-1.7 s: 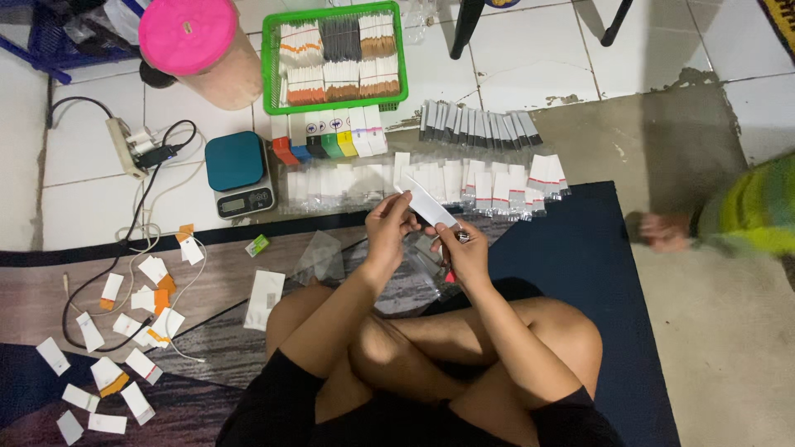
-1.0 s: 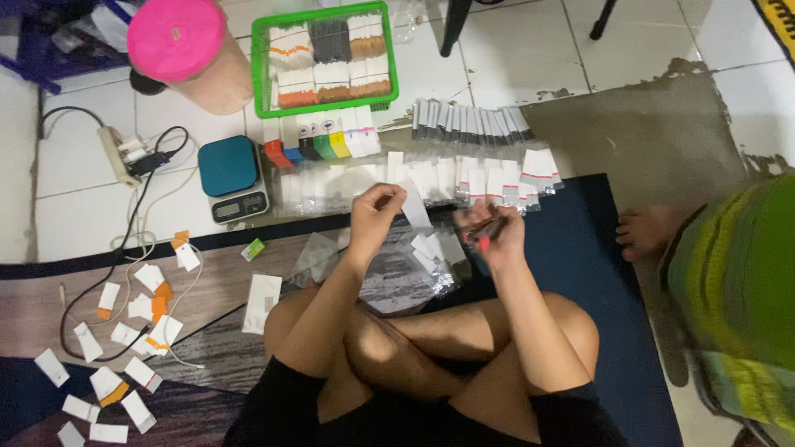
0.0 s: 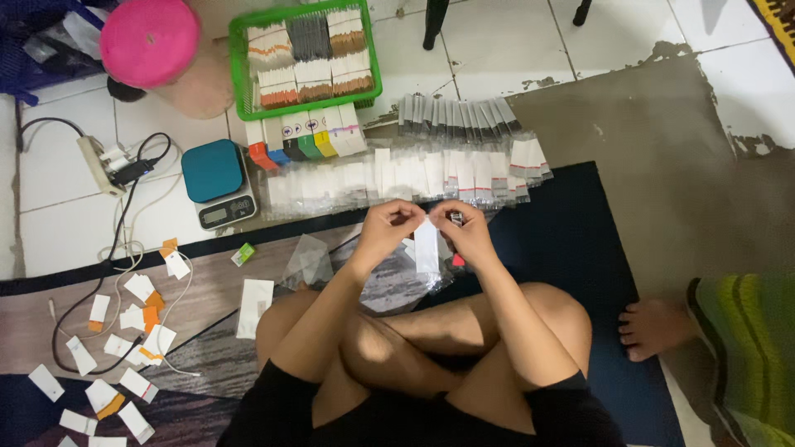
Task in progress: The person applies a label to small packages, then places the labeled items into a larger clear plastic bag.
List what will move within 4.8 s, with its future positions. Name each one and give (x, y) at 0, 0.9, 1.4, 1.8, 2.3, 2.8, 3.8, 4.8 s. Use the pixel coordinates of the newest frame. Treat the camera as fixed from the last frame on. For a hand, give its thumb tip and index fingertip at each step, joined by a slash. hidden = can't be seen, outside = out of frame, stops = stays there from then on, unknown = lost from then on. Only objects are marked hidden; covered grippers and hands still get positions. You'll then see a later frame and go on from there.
small metal stapler with red tip: (457, 238) (459, 238) (472, 233) (482, 232) (476, 235) (478, 233) (455, 229) hidden
white packet in clear sleeve: (426, 245) (426, 234) (421, 232) (440, 240) (439, 244) (445, 244) (425, 189) (525, 148)
left hand: (419, 218)/(422, 212) (434, 219)/(430, 214) (427, 216)/(424, 214) (446, 233)/(438, 228) (455, 240)/(452, 238) (457, 240)/(455, 240) (414, 198)/(406, 189) (441, 208)/(440, 197)
right hand: (432, 217)/(432, 211) (439, 212)/(448, 212) (474, 204)/(476, 189) (506, 207)/(501, 203) (498, 211)/(495, 207) (491, 202)/(491, 200) (439, 200)/(440, 196) (520, 149)/(544, 147)

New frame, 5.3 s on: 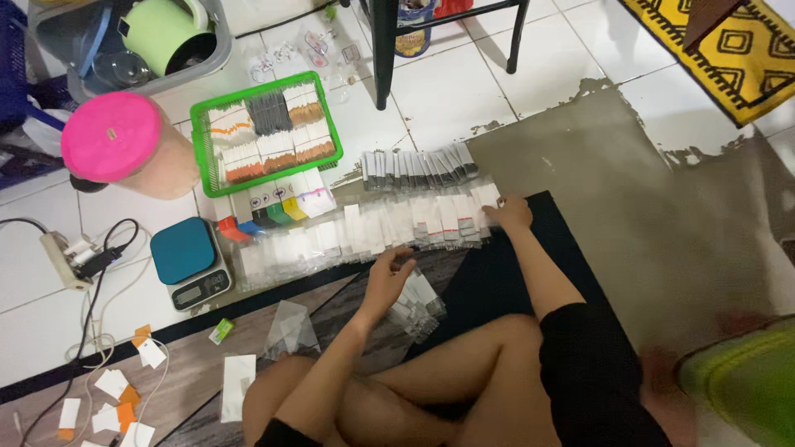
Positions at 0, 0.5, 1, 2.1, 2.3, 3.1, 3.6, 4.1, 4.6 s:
small metal stapler with red tip: hidden (507, 218) (495, 224) hidden hidden (447, 442) outside outside outside
white packet in clear sleeve: (488, 199) (490, 207) (486, 210) (499, 234) stops
white packet with dark end in clear sleeve: hidden hidden hidden hidden hidden (392, 417) outside outside outside
left hand: (413, 260)/(411, 251) (390, 253)/(388, 244) (357, 247)/(359, 245) (361, 309)/(361, 304) (370, 325)/(368, 318) (377, 399)/(375, 384) outside outside outside
right hand: (485, 206)/(501, 204) (490, 216)/(499, 214) (483, 228)/(494, 221) (435, 305)/(443, 304) (435, 308)/(443, 299) (403, 438)/(402, 401) outside outside outside

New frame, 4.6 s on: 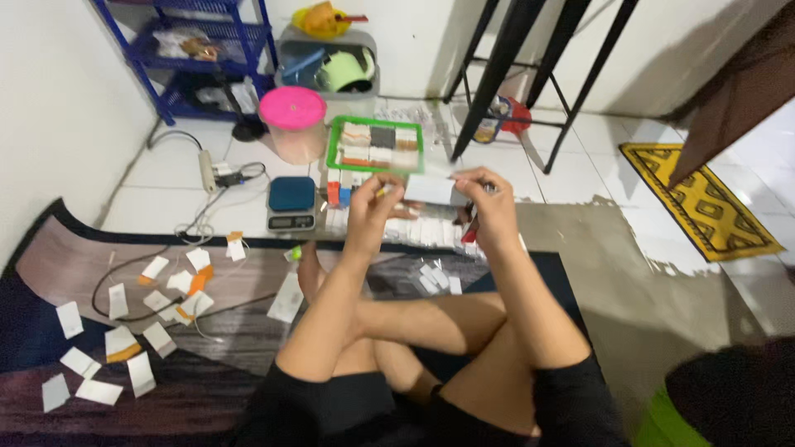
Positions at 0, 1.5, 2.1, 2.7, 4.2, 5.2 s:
small metal stapler with red tip: (479, 211) (518, 216) (525, 219) (506, 217) (488, 223) (511, 225)
white packet with dark end in clear sleeve: (431, 189) (469, 200) (478, 204) (469, 182) (466, 179) (473, 229)
left hand: (403, 187)/(403, 187) (453, 191)/(457, 186) (467, 203)/(470, 194) (482, 184)/(470, 204) (446, 164)/(447, 162) (474, 216)/(473, 208)
right hand: (456, 181)/(455, 179) (494, 203)/(489, 193) (495, 213)/(493, 207) (481, 196)/(485, 181) (472, 197)/(473, 188) (477, 217)/(483, 204)

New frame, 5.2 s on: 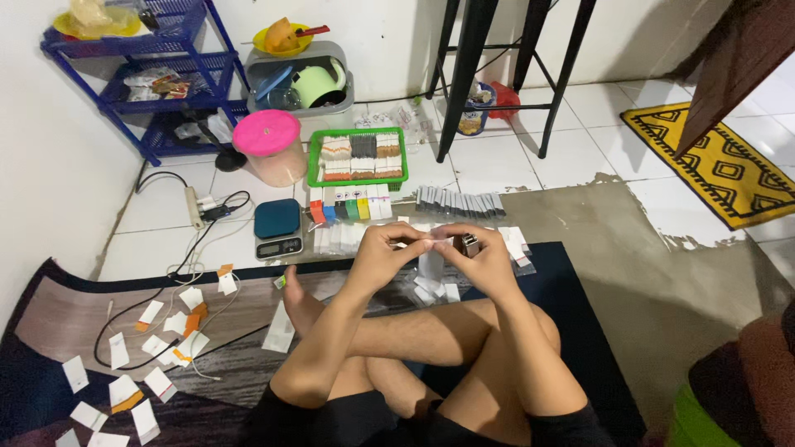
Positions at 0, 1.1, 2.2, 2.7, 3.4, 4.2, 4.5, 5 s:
small metal stapler with red tip: (471, 250) (461, 250) (483, 255) (483, 258) (489, 257) (538, 243) (536, 257) (517, 219)
white packet with dark end in clear sleeve: (431, 258) (422, 266) (436, 268) (438, 274) (452, 281) (509, 223) (522, 244) (506, 216)
left hand: (431, 243)/(430, 235) (432, 255)/(422, 246) (451, 260)/(446, 260) (456, 264)/(454, 261) (460, 287)/(465, 269) (483, 230)/(471, 221) (471, 261)/(468, 257) (475, 268)/(472, 267)
right hand: (433, 246)/(437, 231) (434, 238)/(441, 230) (493, 232)/(482, 237) (493, 237)/(486, 239) (501, 226)/(486, 228) (517, 229)/(520, 228) (530, 236)/(534, 240) (513, 217)/(515, 211)

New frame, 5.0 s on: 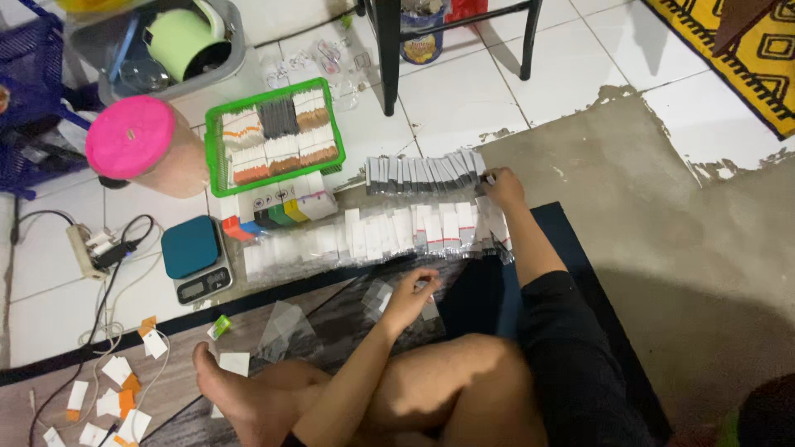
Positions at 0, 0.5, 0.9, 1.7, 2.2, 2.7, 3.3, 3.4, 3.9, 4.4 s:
small metal stapler with red tip: (489, 181) (514, 242) (432, 292) (441, 281) (352, 336) (346, 371) (374, 362) (370, 370) (368, 387) (358, 388)
white packet in clear sleeve: hidden hidden hidden (405, 278) (282, 340) (289, 349) (305, 351) (304, 357) (307, 359) (290, 388)
left hand: (438, 279)/(436, 272) (435, 270)/(436, 264) (370, 248)/(374, 246) (390, 278)/(389, 267) (239, 347)/(246, 336) (256, 342)/(262, 341) (268, 354)/(273, 362) (266, 359)/(270, 357) (281, 346)/(284, 341) (283, 388)/(286, 367)
right hand: (484, 181)/(486, 170) (504, 245)/(514, 229) (421, 310)/(430, 278) (412, 278)/(412, 275) (305, 332)/(308, 322) (297, 350)/(303, 337) (327, 346)/(327, 334) (322, 355)/(323, 342) (314, 371)/(315, 357) (307, 377)/(308, 364)

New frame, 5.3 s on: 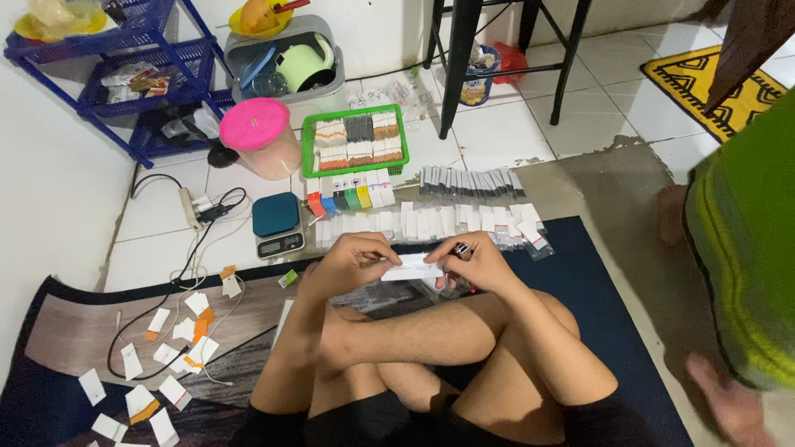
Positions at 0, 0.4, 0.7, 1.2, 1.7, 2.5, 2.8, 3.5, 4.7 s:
small metal stapler with red tip: (456, 260) (452, 255) (456, 253) (455, 258) (454, 257) (463, 245) (468, 248) (466, 250) (503, 251)
white packet in clear sleeve: (412, 267) (403, 253) (409, 241) (407, 234) (409, 226) (427, 263) (430, 271) (426, 258) (460, 263)
left hand: (394, 266)/(400, 264) (396, 255)/(393, 240) (414, 239)/(412, 256) (406, 233)/(405, 254) (380, 224)/(384, 220) (426, 241)/(427, 236) (426, 244)/(428, 244) (431, 244)/(425, 239) (473, 256)/(471, 256)
right hand: (439, 259)/(428, 258) (423, 257)/(421, 250) (426, 254)/(428, 231) (426, 246)/(426, 248) (426, 242)/(426, 242) (433, 241)/(430, 232) (436, 242)/(435, 239) (435, 239)/(438, 223) (536, 217)/(511, 243)

